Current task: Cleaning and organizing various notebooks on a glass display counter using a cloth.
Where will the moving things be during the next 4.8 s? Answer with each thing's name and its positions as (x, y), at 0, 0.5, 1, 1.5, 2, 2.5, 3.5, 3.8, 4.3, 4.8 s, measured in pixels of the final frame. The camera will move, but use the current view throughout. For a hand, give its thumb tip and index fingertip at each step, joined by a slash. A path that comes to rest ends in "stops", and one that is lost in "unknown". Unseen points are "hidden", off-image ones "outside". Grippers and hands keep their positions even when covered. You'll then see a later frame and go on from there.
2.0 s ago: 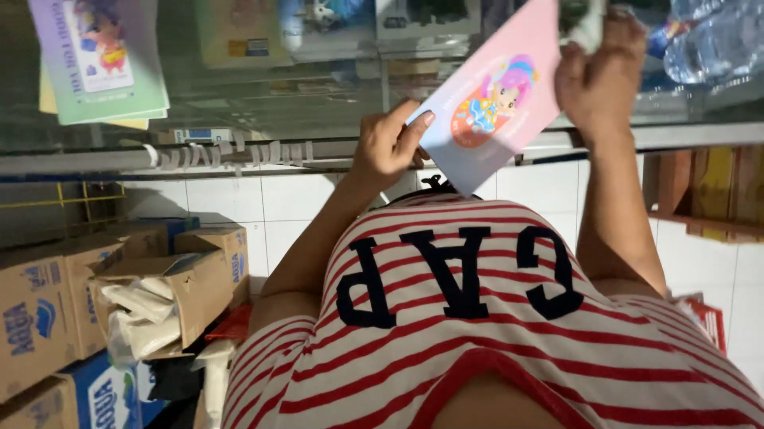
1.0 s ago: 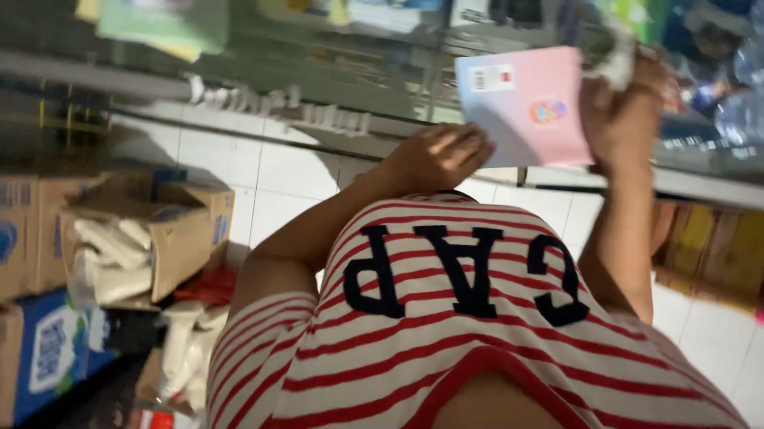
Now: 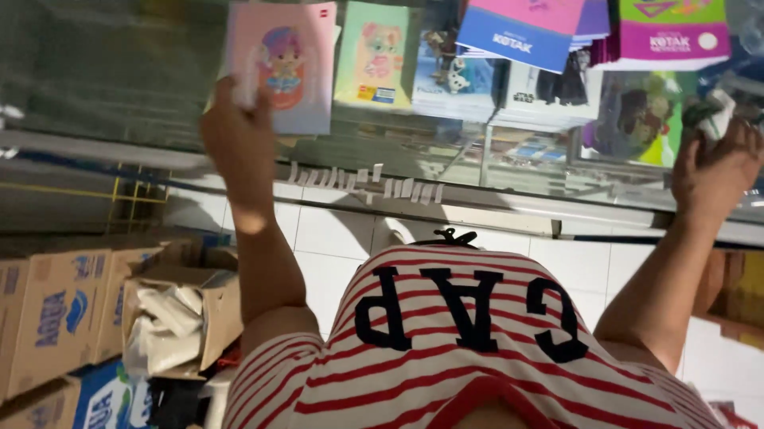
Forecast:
white cloth with green stripes: (709, 116) (748, 83) (757, 79) (586, 105) (706, 62) (520, 88) (702, 87) (722, 95) (747, 105) (722, 84)
pastel pink cartoon girl notebook: (282, 68) (277, 113) stops
pink and blue Kotak notebook: (521, 26) (543, 17) (621, 50) (597, 147) (574, 114) (535, 124) hidden hidden (387, 40) (387, 40)
left hand: (270, 91)/(242, 84) (497, 11)/outside (510, 69)/(508, 58) (529, 162)/(519, 148) (517, 180)/(532, 170) (511, 187)/(516, 179) (339, 94)/(329, 93) (329, 73)/(316, 80) (489, 60)/(488, 46) (514, 38)/(538, 3)
right hand: (696, 141)/(727, 119) (732, 103)/(762, 87) (751, 93)/(741, 87) (580, 135)/(589, 98) (697, 88)/(690, 73) (527, 117)/(530, 72) (705, 96)/(701, 114) (719, 120)/(722, 97) (734, 129)/outside (706, 108)/(729, 94)

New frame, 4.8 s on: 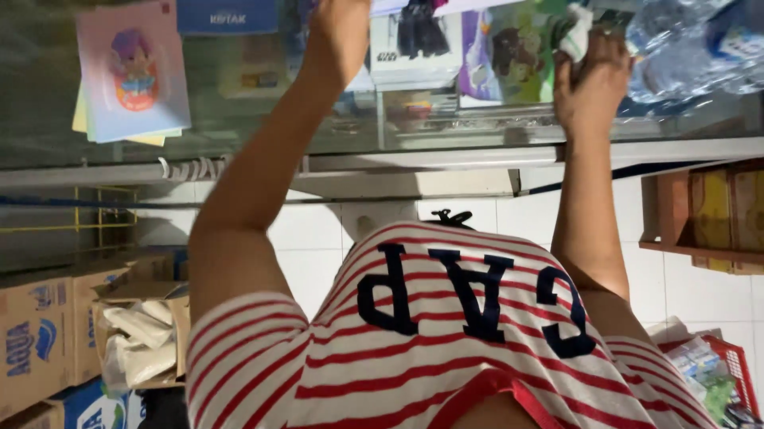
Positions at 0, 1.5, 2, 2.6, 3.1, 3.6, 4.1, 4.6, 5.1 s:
white cloth with green stripes: (575, 32) (415, 119) (541, 62) (547, 65) (562, 52) (651, 52) (492, 78) (646, 70) (505, 74)
orange and purple Kotak notebook: hidden (457, 113) (234, 92) (233, 10) (273, 36) stops
pink and blue Kotak notebook: hidden hidden hidden (381, 7) (381, 12) (510, 147) (486, 151) (498, 110) (457, 137)
left hand: (370, 9)/outside (416, 158)/(421, 160) (231, 117)/(241, 140) (253, 55)/(257, 53) (374, 38)/(386, 30) (471, 198)/(483, 179) (462, 185)/(470, 171) (445, 168)/(447, 171) (423, 166)/(423, 187)
right hand: (566, 59)/(583, 42) (426, 143)/(419, 112) (540, 89)/(562, 61) (546, 93)/(562, 65) (555, 79)/(571, 54) (648, 70)/(634, 78) (501, 100)/(506, 66) (642, 100)/(649, 78) (504, 104)/(529, 71)

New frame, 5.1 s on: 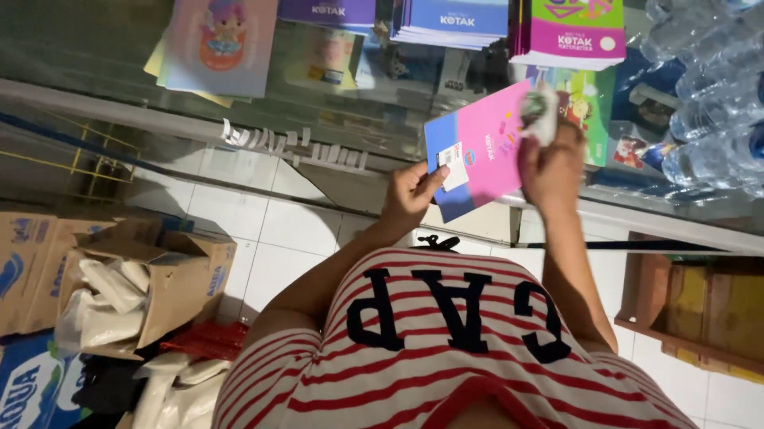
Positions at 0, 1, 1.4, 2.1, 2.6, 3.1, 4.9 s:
white cloth with green stripes: (540, 111) (580, 125) (578, 113) (551, 109) (555, 100) (442, 152) (580, 102)
pink and blue Kotak notebook: (483, 150) outside outside hidden hidden hidden hidden
light blue Kotak notebook: (456, 17) (456, 17) (462, 11) (488, 166) (496, 158) (490, 149) hidden
left hand: (445, 168)/(439, 189) (383, 22)/(380, 14) (454, 27)/(462, 26) (457, 203)/(470, 190) (458, 199)/(467, 189) (433, 184)/(427, 196) unknown
right hand: (531, 138)/(562, 114) (566, 155)/(595, 130) (570, 139)/(592, 115) (548, 127)/(565, 103) (567, 124)/(569, 101) (451, 186)/(464, 138) (572, 123)/(595, 105)

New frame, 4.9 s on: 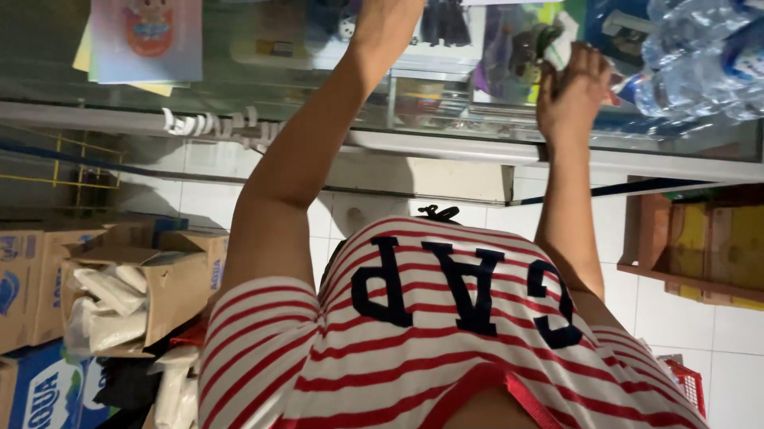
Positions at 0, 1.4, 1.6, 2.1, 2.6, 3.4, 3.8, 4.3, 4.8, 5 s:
white cloth with green stripes: (556, 42) (637, 30) (581, 43) (539, 50) (554, 54) (556, 41) (554, 40) (492, 125) (573, 70) (651, 87)
white and purple globe notebook: hidden (503, 60) (474, 82) (454, 89) (380, 30) outside stops
lime green and blue notebook: hidden hidden hidden hidden outside outside outside (511, 118) (502, 128) (492, 100)
right hand: (550, 66)/(572, 44) (636, 45)/(650, 29) (569, 79)/(579, 62) (542, 79)/(564, 51) (548, 85)/(571, 62) (549, 72)/(572, 44) (552, 68)/(570, 38) (492, 134)/(490, 140) (573, 96)/(586, 75) (639, 102)/(669, 85)

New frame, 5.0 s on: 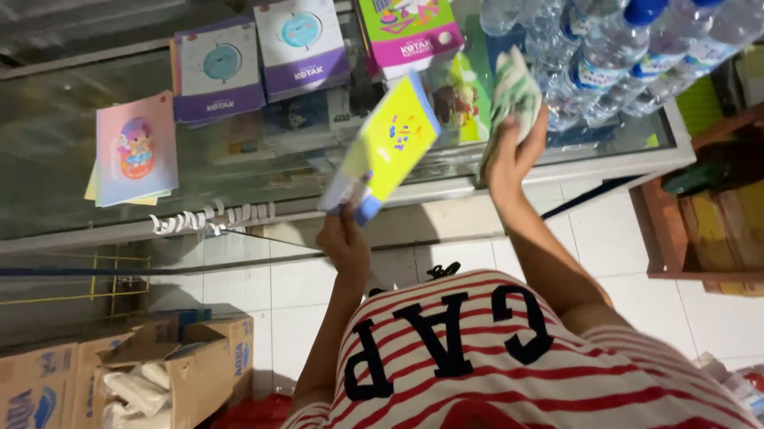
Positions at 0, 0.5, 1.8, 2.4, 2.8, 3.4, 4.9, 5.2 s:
white cloth with green stripes: (513, 101) (419, 115) (455, 77) (439, 77) (362, 155) (459, 98) (426, 113) (420, 112)
lime green and blue notebook: (384, 145) (369, 154) (193, 73) (193, 73) (193, 73) (193, 73) hidden hidden
white and purple globe notebook: (301, 43) (301, 43) (310, 35) (309, 58) (416, 166) (400, 172) hidden (169, 81)
left hand: (347, 208)/(354, 212) (345, 188)/(349, 209) (311, 72)/(296, 28) (290, 105)/(302, 77) (378, 214)/(389, 201) (362, 218)/(368, 192) unknown
right hand: (509, 116)/(528, 95) (429, 153)/(439, 122) (456, 98)/(468, 80) (447, 102)/(451, 77) (370, 174)/(366, 140) (467, 115)/(469, 93) (429, 134)/(439, 117) (422, 137)/(432, 118)

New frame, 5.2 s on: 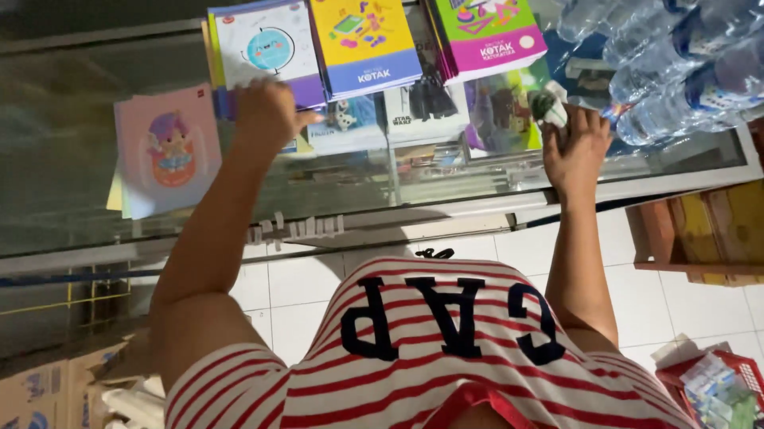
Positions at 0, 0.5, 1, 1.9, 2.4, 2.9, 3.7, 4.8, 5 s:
white cloth with green stripes: (549, 105) (550, 95) (541, 107) (483, 115) (505, 139) (478, 124) (506, 108) (509, 111) (424, 162)
yellow and blue Kotak notebook: (362, 38) (366, 21) (441, 105) (482, 169) (413, 150) (427, 169) (275, 54) (313, 19) (313, 19)
white and purple globe notebook: hidden hidden (373, 35) (373, 35) (373, 35) (373, 35) (373, 35) (485, 178) (494, 172)
left hand: (321, 121)/(285, 118) (363, 79)/(366, 78) (430, 156)/(431, 145) (460, 217)/(467, 203) (382, 193)/(385, 200) (388, 197)/(387, 215) (297, 102)/(289, 68) (431, 221)/(446, 204) (428, 225)/(438, 202)
right hand: (549, 132)/(560, 112) (556, 121)/(567, 100) (546, 129)/(559, 109) (497, 143)/(496, 117) (497, 156)/(515, 129) (474, 160)/(488, 128) (505, 137)/(521, 109) (511, 140)/(526, 114) (433, 185)/(427, 165)

